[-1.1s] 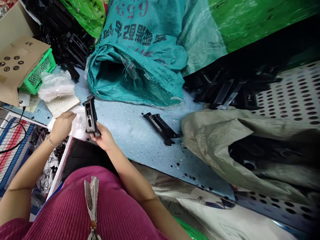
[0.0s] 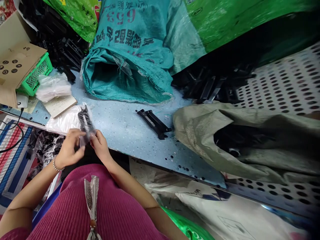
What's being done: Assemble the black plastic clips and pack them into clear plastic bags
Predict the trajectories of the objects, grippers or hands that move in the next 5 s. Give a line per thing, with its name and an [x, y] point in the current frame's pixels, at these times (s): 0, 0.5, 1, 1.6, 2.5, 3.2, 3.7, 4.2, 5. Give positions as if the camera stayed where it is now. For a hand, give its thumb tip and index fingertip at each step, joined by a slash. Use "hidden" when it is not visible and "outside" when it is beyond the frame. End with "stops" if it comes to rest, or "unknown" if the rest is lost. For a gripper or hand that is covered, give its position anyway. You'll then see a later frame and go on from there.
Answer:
teal woven sack: [130, 57] [130, 57] [130, 57] [130, 57] [130, 57] [130, 57] [130, 57] [130, 57] [136, 7]
black plastic clip: [154, 123] [154, 118] [138, 124] [103, 107] [86, 109] [85, 127] [55, 156] hidden hidden
clear plastic bag: hidden hidden hidden [75, 121] [73, 124] [75, 120] [54, 150] hidden hidden
right hand: [89, 133]/[88, 134] [144, 115]/[146, 109] [144, 132]/[145, 127] [104, 118]/[99, 120] [84, 120]/[84, 120] [85, 134]/[82, 136] [81, 152]/[76, 149] [114, 119]/[109, 116] unknown

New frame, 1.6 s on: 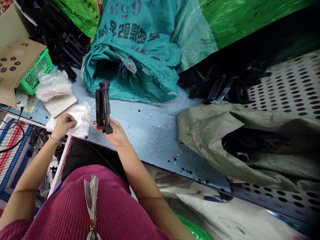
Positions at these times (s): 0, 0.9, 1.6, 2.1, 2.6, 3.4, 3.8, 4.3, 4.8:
teal woven sack: [134, 57] [134, 57] [134, 57] [134, 57] [134, 57] outside [148, 7] [156, 7] [144, 21]
black plastic clip: [103, 108] [86, 110] [85, 128] [55, 157] hidden hidden hidden hidden hidden
clear plastic bag: [75, 121] [73, 125] [74, 121] [53, 151] hidden hidden hidden hidden hidden
left hand: [79, 121]/[74, 122] [72, 123]/[70, 122] [71, 134]/[80, 120] [64, 166]/[68, 161] [71, 161]/[67, 163] [105, 23]/[106, 20] [126, 7]/[127, 13] [119, 9]/[114, 18] [115, 7]/[111, 8]
right hand: [104, 119]/[100, 120] [84, 120]/[84, 120] [85, 134]/[82, 136] [81, 154]/[76, 150] [115, 120]/[110, 116] unknown

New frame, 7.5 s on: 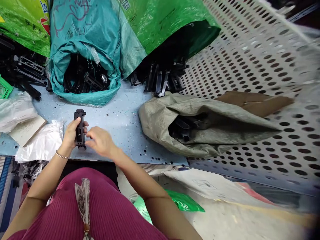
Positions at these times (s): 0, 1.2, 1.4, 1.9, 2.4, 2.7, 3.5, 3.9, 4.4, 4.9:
black plastic clip: [80, 129] [112, 141] stops
black plastic clip: hidden [76, 121] [76, 121] [101, 139] stops
black plastic clip: hidden [95, 88] [95, 88] [95, 88] [77, 119] [71, 121] [91, 139] stops
black plastic clip: hidden hidden hidden hidden hidden hidden [82, 121] [72, 123] [76, 141] [84, 139]
left hand: [82, 117]/[85, 120] [76, 110]/[80, 114] [76, 112]/[74, 112] [82, 125]/[77, 116] [82, 115]/[81, 115] [73, 112]/[69, 112] [86, 114]/[86, 116] [74, 110]/[77, 115] [73, 132]/[70, 125] [69, 108]/[87, 103]
right hand: [85, 135]/[87, 139] [84, 111]/[84, 121] [78, 128]/[83, 132] [94, 89]/[95, 82] [85, 101]/[86, 116] [77, 127]/[81, 129] [87, 111]/[88, 116] [77, 132]/[81, 133] [79, 85]/[85, 90] [89, 115]/[90, 129]

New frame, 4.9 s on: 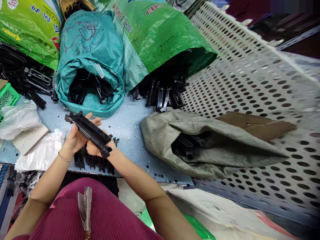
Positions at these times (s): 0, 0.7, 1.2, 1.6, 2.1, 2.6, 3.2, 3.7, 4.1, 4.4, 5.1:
black plastic clip: [79, 158] [79, 158] [79, 158] [79, 158] [79, 158] [79, 158] [69, 164] [61, 155] [52, 156] [42, 156] [44, 152]
black plastic clip: [89, 133] [72, 142] [74, 147] [79, 149] [55, 140] [54, 163] [24, 209] hidden hidden hidden hidden
clear plastic bag: hidden hidden hidden [46, 151] [44, 159] [45, 154] [24, 200] hidden hidden hidden hidden
left hand: [74, 121]/[91, 115] [72, 131]/[74, 134] [72, 138]/[78, 140] [61, 156]/[60, 154] [49, 157]/[42, 156] [40, 159]/[46, 145] [31, 218]/[36, 209] [46, 180]/[47, 179] [54, 156]/[50, 157] [51, 158]/[43, 158] [49, 154]/[45, 152]
right hand: [93, 128]/[93, 141] [78, 160]/[84, 161] [101, 154]/[99, 147] [79, 166]/[79, 158] [60, 152]/[56, 153] [65, 163]/[58, 176] [78, 155]/[69, 154] [75, 152]/[71, 147] [66, 155]/[66, 153] [59, 153]/[59, 153] [59, 148]/[59, 149]

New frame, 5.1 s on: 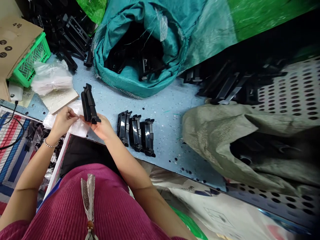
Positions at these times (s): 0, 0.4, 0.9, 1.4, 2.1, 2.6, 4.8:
black plastic clip: [135, 133] [135, 133] [135, 133] [135, 133] [135, 133] [135, 133] [113, 126]
black plastic clip: [123, 128] [123, 128] [123, 128] [112, 130] [106, 100] [89, 127] hidden
black plastic clip: [90, 105] [82, 127] [72, 128] hidden hidden hidden hidden
left hand: [77, 118]/[73, 116] [68, 116]/[75, 106] [74, 155]/[85, 142] unknown
right hand: [90, 113]/[88, 115] [89, 133]/[87, 135] [84, 143]/[79, 139] [121, 119]/[111, 119] [101, 119]/[100, 119] [97, 137]/[93, 138] [120, 127]/[117, 123]

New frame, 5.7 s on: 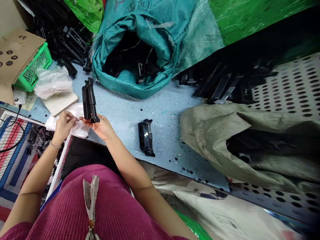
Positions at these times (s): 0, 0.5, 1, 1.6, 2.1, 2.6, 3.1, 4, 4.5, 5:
black plastic clip: [146, 137] [146, 137] [146, 137] [146, 137] [146, 137] [133, 133] [108, 115] [87, 125] hidden hidden
black plastic clip: [90, 101] [87, 105] [88, 131] [84, 129] [62, 147] hidden hidden hidden hidden hidden
clear plastic bag: [74, 121] [76, 122] [75, 119] [75, 118] [60, 143] hidden hidden hidden hidden hidden
clear plastic bag: hidden hidden hidden hidden hidden hidden [74, 118] [83, 120] hidden hidden
left hand: [77, 119]/[71, 117] [70, 119]/[73, 118] [67, 122]/[74, 111] [69, 121]/[76, 110] [64, 167]/[72, 158] [67, 158]/[65, 158] [83, 120]/[80, 122] [78, 136]/[90, 125] unknown
right hand: [89, 116]/[89, 117] [87, 115]/[86, 117] [94, 142]/[91, 145] [89, 136]/[85, 140] [98, 147]/[90, 141] [144, 131]/[138, 128] [110, 123]/[106, 124] [87, 132]/[86, 137] [85, 144]/[82, 140] [145, 78]/[146, 71]

